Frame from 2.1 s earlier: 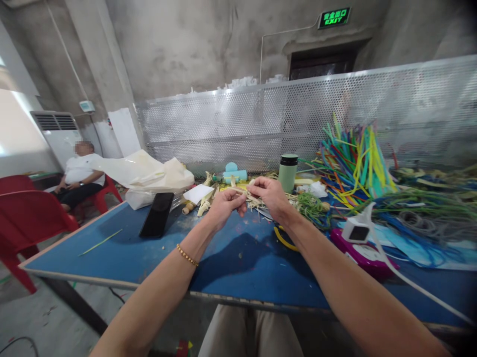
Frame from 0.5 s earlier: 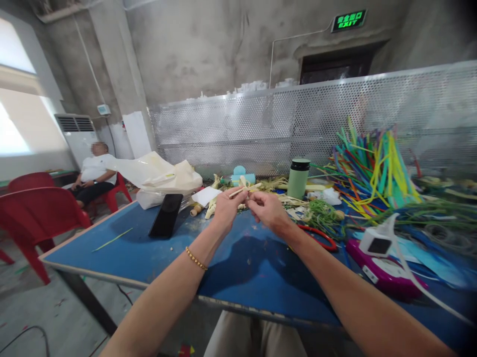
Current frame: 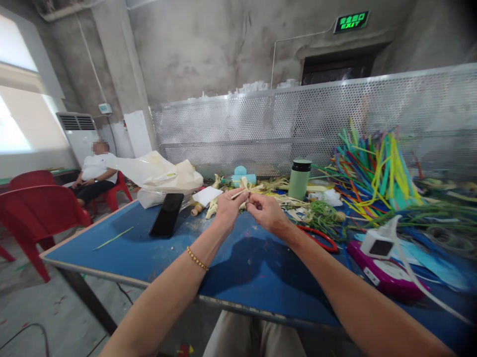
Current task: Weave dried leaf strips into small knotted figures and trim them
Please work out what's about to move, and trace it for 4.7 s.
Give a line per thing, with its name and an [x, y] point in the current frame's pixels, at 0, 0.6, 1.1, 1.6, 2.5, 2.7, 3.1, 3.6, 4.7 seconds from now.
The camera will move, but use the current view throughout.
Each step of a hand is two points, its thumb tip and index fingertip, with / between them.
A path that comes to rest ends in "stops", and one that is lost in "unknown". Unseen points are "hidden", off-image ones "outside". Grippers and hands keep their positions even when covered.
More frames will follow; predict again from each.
pale knotted dried-leaf figure: [246, 190] [244, 188] [251, 191] [261, 210] [261, 213] [260, 213] [261, 212] [254, 197] [250, 192]
left hand: [252, 192]/[252, 191] [249, 191]/[249, 187] [253, 192]/[253, 193] [265, 210]/[265, 216] [264, 209]/[262, 216] [266, 211]/[263, 218] [266, 209]/[264, 216] [257, 201]/[258, 205] [253, 194]/[251, 202]
right hand: [248, 205]/[256, 211] [246, 202]/[252, 211] [257, 192]/[258, 199] [255, 201]/[257, 203] [255, 200]/[260, 203] [255, 201]/[260, 203] [256, 198]/[260, 202] [267, 184]/[267, 192] [253, 198]/[256, 204]

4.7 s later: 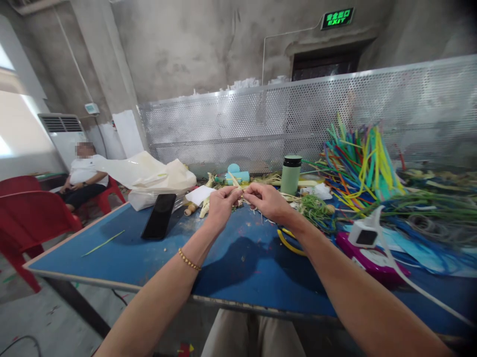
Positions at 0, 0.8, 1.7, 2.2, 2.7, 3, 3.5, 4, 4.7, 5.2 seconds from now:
left hand: [244, 191]/[242, 199] [243, 189]/[244, 192] [248, 194]/[250, 198] [248, 194]/[248, 197] [250, 195]/[254, 194] [249, 194]/[251, 195] [246, 192]/[248, 190] [245, 192]/[243, 190] [243, 190]/[240, 188] [243, 189]/[245, 187]
right hand: [244, 195]/[248, 201] [244, 193]/[248, 200] [247, 185]/[255, 193] [255, 182]/[256, 192] [245, 193]/[249, 204] [247, 197]/[250, 203] [243, 193]/[246, 196] [243, 196]/[246, 202] [243, 197]/[245, 202] [246, 194]/[245, 200]

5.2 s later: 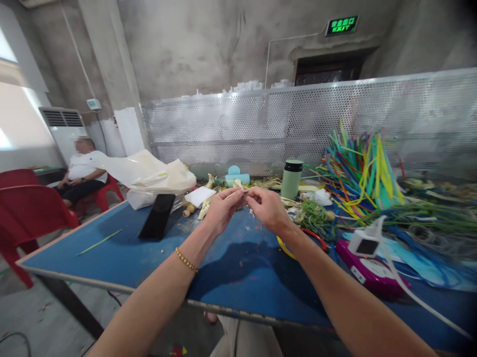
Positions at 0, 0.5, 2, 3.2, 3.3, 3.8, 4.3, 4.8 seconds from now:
pale knotted dried-leaf figure: [241, 189] [238, 192] [245, 200] [245, 197] [245, 196] [247, 197] [250, 202] [250, 202]
left hand: [245, 193]/[246, 190] [244, 193]/[242, 193] [249, 199]/[247, 203] [248, 198]/[249, 202] [249, 199]/[249, 201] [249, 200]/[251, 200] [254, 201]/[252, 202] [256, 202]/[255, 205]

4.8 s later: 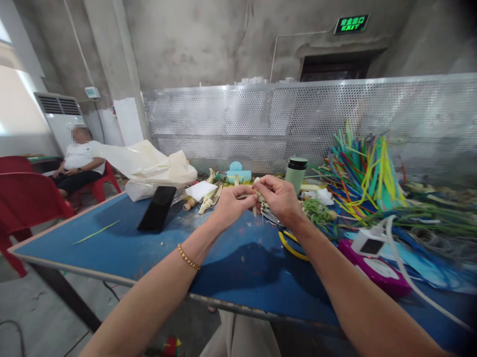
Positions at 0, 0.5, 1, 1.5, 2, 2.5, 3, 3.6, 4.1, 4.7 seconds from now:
pale knotted dried-leaf figure: [255, 197] [256, 195] [254, 195] [255, 199] [256, 193] [246, 186] [244, 185] [244, 184] [250, 187] [253, 187]
left hand: [262, 197]/[260, 201] [255, 186]/[262, 196] [258, 193]/[259, 196] [259, 198]/[256, 203] [258, 195]/[257, 196] [251, 190]/[250, 187] [251, 190]/[249, 187] [250, 188]/[247, 186] [252, 189]/[249, 186] [255, 189]/[253, 185]
right hand: [255, 185]/[256, 193] [256, 184]/[257, 190] [254, 185]/[258, 192] [254, 187]/[259, 194] [257, 181]/[259, 189] [251, 194]/[253, 200] [252, 194]/[254, 201] [251, 193]/[254, 200] [254, 189]/[252, 189] [257, 189]/[255, 192]

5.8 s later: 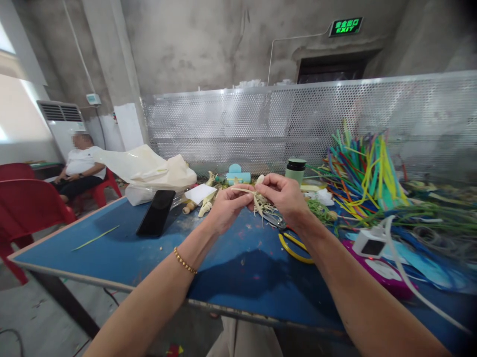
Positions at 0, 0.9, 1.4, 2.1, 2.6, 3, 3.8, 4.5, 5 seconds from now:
pale knotted dried-leaf figure: [255, 192] [250, 190] [256, 196] [243, 188] [242, 190] [247, 198] [248, 213] [247, 217] [256, 224]
left hand: [256, 196]/[257, 193] [253, 192]/[253, 190] [258, 199]/[260, 200] [249, 192]/[246, 190] [250, 194]/[247, 193] [253, 203]/[250, 202] [254, 218]/[249, 216] [254, 224]/[246, 223] [259, 225]/[256, 223]
right hand: [253, 185]/[262, 192] [260, 178]/[261, 188] [254, 186]/[261, 194] [260, 181]/[260, 191] [250, 195]/[248, 197] [256, 203]/[253, 207] [253, 217]/[250, 219] [254, 223]/[250, 225] [252, 214]/[259, 221]

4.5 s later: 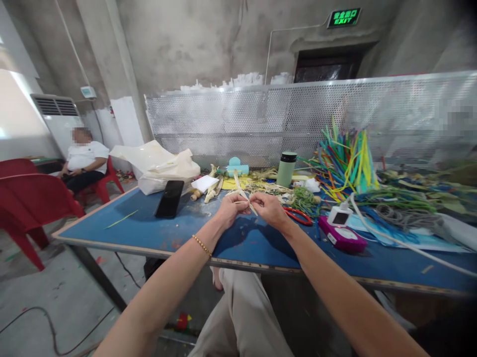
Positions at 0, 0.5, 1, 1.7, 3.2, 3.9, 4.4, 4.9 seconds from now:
pale knotted dried-leaf figure: [247, 199] [254, 203] [251, 204] [251, 205] [244, 195] [250, 201] [254, 192] [254, 197]
left hand: [252, 204]/[246, 204] [256, 203]/[254, 203] [257, 204]/[252, 205] [255, 204]/[252, 205] [248, 196]/[246, 195] [254, 204]/[250, 210] [254, 197]/[256, 199] [254, 201]/[252, 204]
right hand: [252, 204]/[249, 206] [251, 195]/[256, 201] [251, 195]/[256, 202] [253, 192]/[254, 201] [258, 191]/[255, 193] [252, 198]/[251, 200] [255, 191]/[254, 192] [252, 194]/[255, 200]

